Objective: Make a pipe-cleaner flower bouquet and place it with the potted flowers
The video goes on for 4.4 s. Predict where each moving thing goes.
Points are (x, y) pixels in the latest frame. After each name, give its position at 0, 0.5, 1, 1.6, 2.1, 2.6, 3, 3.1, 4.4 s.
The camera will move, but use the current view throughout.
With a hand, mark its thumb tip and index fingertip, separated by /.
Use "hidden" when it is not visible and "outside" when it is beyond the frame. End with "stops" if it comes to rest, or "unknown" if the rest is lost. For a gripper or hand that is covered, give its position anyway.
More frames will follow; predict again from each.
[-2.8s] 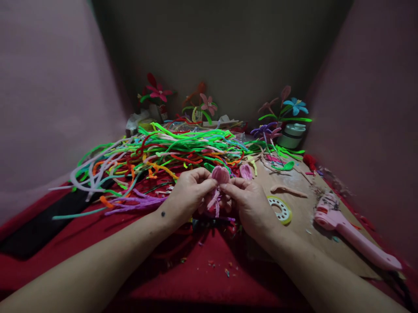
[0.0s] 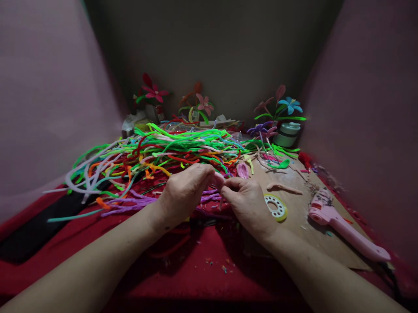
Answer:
pink pipe-cleaner petal piece: (219, 178) (218, 179) (216, 182) (215, 180) (214, 181) (212, 184) (209, 179) (212, 179) (284, 132)
pink pipe-cleaner petal piece: (242, 170) (242, 170) (242, 170) (242, 170) (242, 170) (242, 170) (242, 170) (242, 170) (247, 161)
left hand: (213, 180)/(220, 179) (209, 178)/(215, 179) (207, 179)/(213, 180) (210, 172)/(212, 165) (214, 172)/(215, 173) (209, 174)/(208, 179) (208, 170)/(206, 175) (210, 167)/(208, 171) (247, 173)/(245, 180)
right hand: (222, 187)/(216, 196) (219, 185)/(217, 196) (215, 193)/(216, 194) (213, 190)/(225, 201) (212, 193)/(222, 200) (210, 196)/(219, 205) (209, 191)/(218, 204) (211, 189)/(219, 203) (273, 141)/(271, 146)

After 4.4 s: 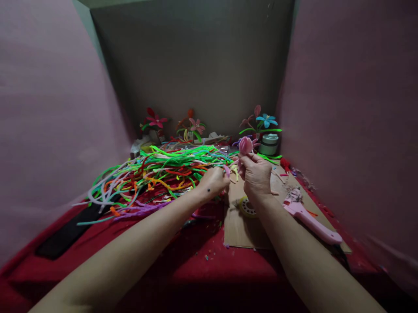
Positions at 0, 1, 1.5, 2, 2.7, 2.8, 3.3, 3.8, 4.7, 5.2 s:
pink pipe-cleaner petal piece: (246, 146) (218, 168) (217, 168) (216, 168) (214, 167) (214, 167) (212, 168) (207, 171) (199, 176) (201, 180)
pink pipe-cleaner petal piece: (227, 170) (213, 173) hidden hidden hidden hidden hidden hidden hidden hidden
left hand: (228, 180)/(225, 185) (214, 181)/(213, 184) (214, 181)/(213, 184) (216, 180)/(215, 184) (214, 178)/(210, 183) (213, 179)/(208, 184) (211, 183)/(205, 179) (204, 179)/(202, 180) stops
right hand: (238, 153)/(239, 157) (212, 176)/(212, 176) (215, 172)/(213, 175) (213, 175)/(209, 177) (212, 181)/(211, 187) (210, 180)/(210, 187) (208, 179)/(207, 183) (201, 184)/(201, 189) (210, 184)/(207, 182) (208, 185)/(206, 181)

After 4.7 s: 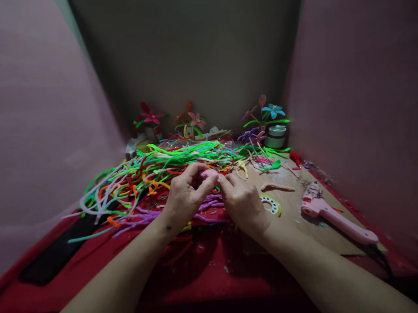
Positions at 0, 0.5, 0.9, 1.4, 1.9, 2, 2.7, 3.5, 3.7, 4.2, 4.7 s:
pink pipe-cleaner petal piece: (210, 175) (212, 179) (210, 181) (211, 180) (212, 181) (212, 182) (212, 174) (216, 171) (215, 174) (213, 182) (208, 190)
left hand: (217, 177)/(213, 175) (214, 178)/(213, 177) (213, 178)/(212, 179) (212, 177)/(211, 180) (215, 181)/(212, 182) (215, 183)/(212, 183) (211, 184)/(207, 161) (203, 175)/(207, 165) (203, 176)/(208, 174) (200, 183)/(205, 184) (206, 190)/(207, 192)
right hand: (221, 184)/(217, 181) (220, 185)/(216, 180) (217, 186)/(213, 190) (211, 184)/(207, 180) (211, 185)/(206, 178) (211, 184)/(207, 180) (229, 182)/(216, 169) (229, 179)/(219, 165) (227, 180)/(217, 166) (225, 184)/(213, 170) (223, 192)/(207, 178)

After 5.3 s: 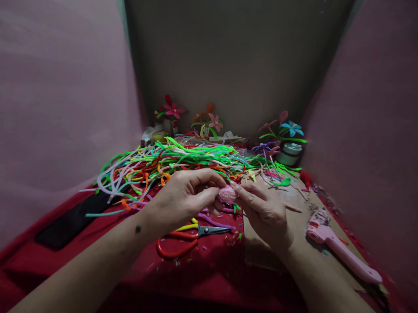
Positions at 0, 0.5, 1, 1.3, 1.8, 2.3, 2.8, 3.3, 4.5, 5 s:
left hand: (225, 192)/(230, 194) (228, 189)/(226, 194) (228, 191)/(226, 197) (229, 194)/(229, 195) (230, 190)/(226, 193) (229, 186)/(226, 189) (227, 187)/(224, 190) (224, 191)/(221, 193) (230, 186)/(231, 189) (231, 187)/(231, 193)
right hand: (239, 200)/(230, 184) (235, 198)/(227, 186) (235, 196)/(227, 182) (235, 195)/(226, 183) (234, 194)/(224, 183) (232, 192)/(229, 202) (228, 195)/(233, 208) (222, 198)/(229, 211) (225, 202)/(225, 214) (225, 204)/(229, 216)

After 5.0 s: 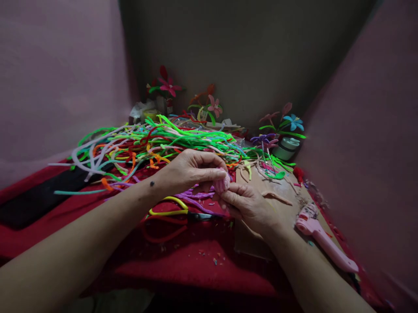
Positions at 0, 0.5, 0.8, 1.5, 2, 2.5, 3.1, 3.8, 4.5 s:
left hand: (229, 173)/(228, 180) (227, 175)/(226, 180) (227, 173)/(226, 178) (226, 172)/(226, 175) (225, 164)/(225, 170) (225, 161)/(241, 164) (225, 162)/(237, 173) (225, 161)/(232, 173) (222, 161)/(232, 173)
right hand: (220, 192)/(222, 204) (219, 193)/(218, 206) (219, 190)/(221, 202) (225, 191)/(220, 197) (224, 187)/(225, 200) (228, 188)/(230, 200) (229, 190)/(233, 203) (229, 188)/(226, 199) (223, 187)/(224, 200)

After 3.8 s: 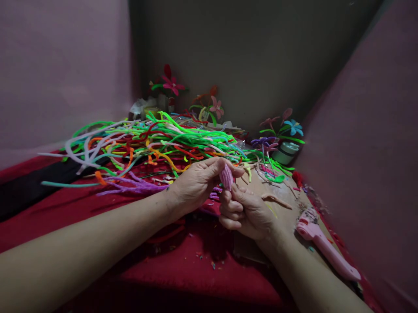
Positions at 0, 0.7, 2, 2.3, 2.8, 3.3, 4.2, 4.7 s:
left hand: (229, 158)/(235, 171) (226, 158)/(235, 171) (231, 161)/(243, 173) (231, 161)/(242, 171) (233, 172)/(240, 170) (234, 172)/(239, 172) (232, 173)/(239, 167) (233, 173)/(240, 166)

